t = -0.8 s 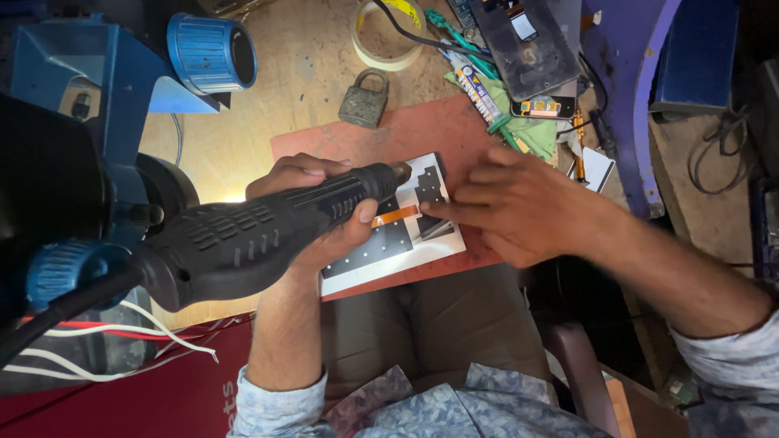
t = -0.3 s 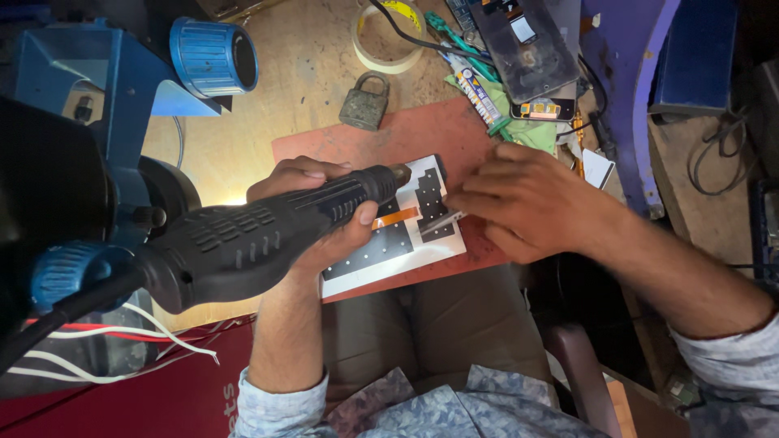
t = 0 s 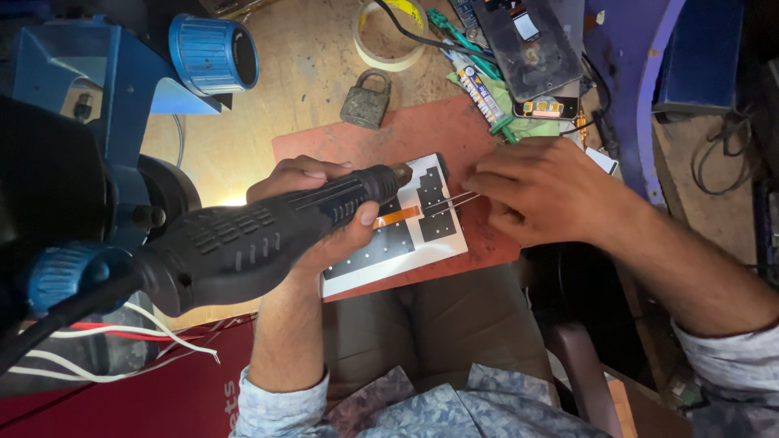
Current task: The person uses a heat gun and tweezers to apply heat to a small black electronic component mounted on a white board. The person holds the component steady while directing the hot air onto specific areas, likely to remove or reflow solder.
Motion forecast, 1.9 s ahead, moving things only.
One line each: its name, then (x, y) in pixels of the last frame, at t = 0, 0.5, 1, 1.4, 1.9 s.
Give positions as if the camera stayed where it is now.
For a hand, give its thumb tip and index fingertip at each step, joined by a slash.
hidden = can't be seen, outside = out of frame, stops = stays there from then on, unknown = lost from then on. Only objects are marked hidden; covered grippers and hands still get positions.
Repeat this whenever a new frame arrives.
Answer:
black heat gun: (265, 236) (264, 236) (265, 237) (260, 212) (311, 143)
metal tweezers: (467, 196) (464, 189) (474, 168) (493, 145) (510, 130)
left hand: (373, 207)/(314, 172) (373, 208)/(324, 171) (370, 207)/(315, 172) (381, 183)/(313, 149) (436, 102)/(365, 70)
right hand: (498, 206)/(472, 179) (486, 194)/(477, 182) (492, 178)/(482, 162) (512, 162)/(506, 136) (511, 149)/(516, 131)

